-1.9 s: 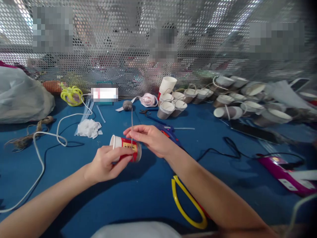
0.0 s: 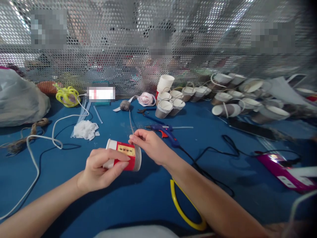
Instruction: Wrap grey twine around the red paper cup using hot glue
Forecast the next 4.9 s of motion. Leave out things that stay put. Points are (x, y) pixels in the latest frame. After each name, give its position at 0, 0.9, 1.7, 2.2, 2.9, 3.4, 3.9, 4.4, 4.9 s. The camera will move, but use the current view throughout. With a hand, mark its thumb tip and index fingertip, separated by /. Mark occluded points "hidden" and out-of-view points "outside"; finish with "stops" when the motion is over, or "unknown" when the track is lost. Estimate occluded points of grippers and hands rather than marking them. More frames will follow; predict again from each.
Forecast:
red paper cup: (124, 155) (125, 144) (127, 151) (123, 150) (119, 150) (120, 148) stops
blue hot glue gun: (166, 131) (166, 131) (166, 131) (166, 131) (160, 130) (150, 146) (150, 151) stops
grey twine: (132, 130) (126, 125) stops
left hand: (124, 162)/(127, 162) (127, 150)/(128, 138) (131, 152)/(135, 144) (125, 144)/(127, 144) (120, 146)/(122, 143) (121, 142)/(122, 140) stops
right hand: (129, 135)/(133, 143) (135, 139)/(138, 145) (140, 137)/(128, 135) (166, 123)/(164, 122) (158, 136)/(159, 137) (146, 152)/(152, 160) (146, 159)/(153, 165) (147, 157)/(150, 160) (147, 157)/(148, 162)

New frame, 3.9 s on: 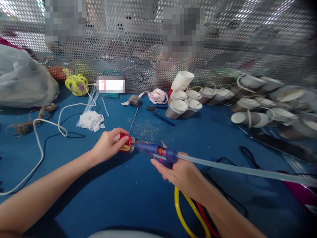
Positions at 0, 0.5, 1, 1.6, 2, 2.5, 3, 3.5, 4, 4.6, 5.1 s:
blue hot glue gun: (159, 153) (159, 152) (159, 154) (159, 154) (159, 152) (160, 152) (159, 150) (156, 146) (156, 146) (159, 150) (159, 151)
left hand: (128, 137)/(129, 136) (128, 138)/(129, 136) (127, 137)/(128, 136) (127, 138)/(128, 136) (128, 139)/(129, 137) (127, 141)/(129, 138) stops
right hand: (152, 160)/(158, 167) (153, 158)/(156, 162) (154, 159)/(154, 163) (155, 161)/(152, 164) (160, 162)/(150, 162) (156, 164)/(153, 167) (154, 159)/(159, 172) (150, 153)/(157, 164) (150, 153)/(156, 164) (153, 159)/(159, 173) (155, 161)/(155, 170)

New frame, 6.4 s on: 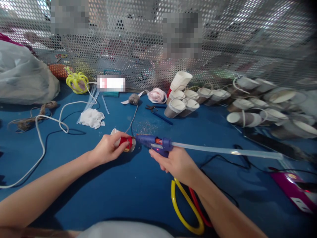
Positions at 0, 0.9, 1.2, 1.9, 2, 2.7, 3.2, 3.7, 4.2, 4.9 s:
red paper cup: (125, 143) (128, 143) (134, 145) (130, 147) (130, 149) (134, 155) (135, 156) (134, 156) (133, 155) (128, 139)
blue hot glue gun: (157, 143) (176, 127) (176, 128) (178, 133) stops
grey twine: (133, 119) (133, 119) (133, 119) (151, 129) (151, 129) (145, 130) (143, 128) (140, 131) (138, 130) (131, 123)
left hand: (127, 143)/(129, 138) (130, 151)/(134, 145) (136, 154)/(142, 148) (135, 142)/(135, 133) (135, 143)/(136, 135) (135, 161)/(139, 157) (136, 166)/(139, 165) (135, 164)/(137, 163) (132, 155)/(134, 153) (131, 137)/(131, 133)
right hand: (150, 150)/(160, 163) (175, 129)/(178, 137) (163, 125)/(162, 135) (152, 121)/(151, 127) (151, 121)/(150, 126) (143, 127)/(144, 134) (140, 130)/(141, 138) (137, 134)/(138, 141) (135, 134)/(138, 141) (140, 139)/(143, 146)

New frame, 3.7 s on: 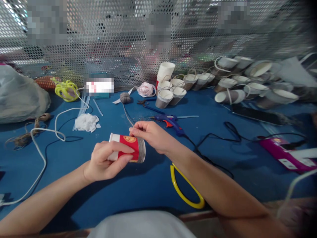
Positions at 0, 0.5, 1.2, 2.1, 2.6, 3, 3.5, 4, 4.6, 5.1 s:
red paper cup: (128, 148) (127, 148) (121, 135) (127, 143) (126, 147) (128, 145) (125, 141) (130, 145) (132, 149) (124, 138)
grey twine: (132, 126) (130, 125) (122, 119) stops
left hand: (129, 156)/(131, 154) (126, 148)/(127, 146) (123, 133)/(123, 129) (131, 146)/(133, 137) (129, 133)/(129, 132) (130, 137)/(131, 133) (126, 132)/(130, 126) (133, 145)/(139, 135) (133, 144)/(136, 141) (123, 133)/(127, 131)
right hand: (129, 129)/(132, 136) (127, 129)/(132, 136) (131, 132)/(137, 138) (137, 135)/(141, 144) (135, 142)/(140, 147) (137, 141)/(142, 148) (132, 153)/(139, 156) (146, 143)/(133, 134) (150, 137)/(135, 134) (172, 123)/(174, 121)

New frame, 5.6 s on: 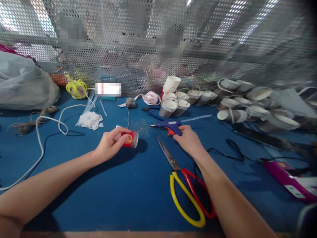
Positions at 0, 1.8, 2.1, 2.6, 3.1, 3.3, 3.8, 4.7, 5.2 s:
blue hot glue gun: (169, 127) hidden (156, 143) (157, 145) (158, 142) (158, 143) (159, 141) (157, 143) (158, 140)

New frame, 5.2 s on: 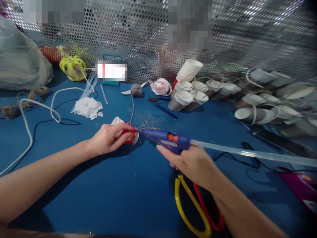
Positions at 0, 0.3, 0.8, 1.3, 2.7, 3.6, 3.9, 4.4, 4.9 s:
red paper cup: (126, 133) (127, 134) (127, 133) (126, 133) (126, 133) (125, 138) (130, 151) (127, 155) (129, 163)
blue hot glue gun: (168, 139) (167, 137) (167, 137) (167, 144) (164, 131) (178, 121) (188, 132) stops
grey twine: (133, 110) (133, 110) (133, 110) (133, 110) (133, 110) (133, 110) (130, 121) (149, 127) (147, 129)
left hand: (129, 134)/(133, 130) (129, 137)/(133, 134) (129, 137)/(133, 133) (128, 131)/(131, 127) (129, 134)/(133, 130) (130, 146)/(134, 141) (130, 161)/(137, 155) (128, 148)/(131, 142) (129, 165)/(132, 163)
right hand: (168, 149)/(156, 150) (160, 144)/(164, 160) (161, 146)/(160, 156) (162, 153)/(153, 157) (154, 138)/(165, 149) (172, 120)/(177, 123) (138, 121)/(127, 137) (152, 120)/(150, 126) (145, 123)/(145, 131)

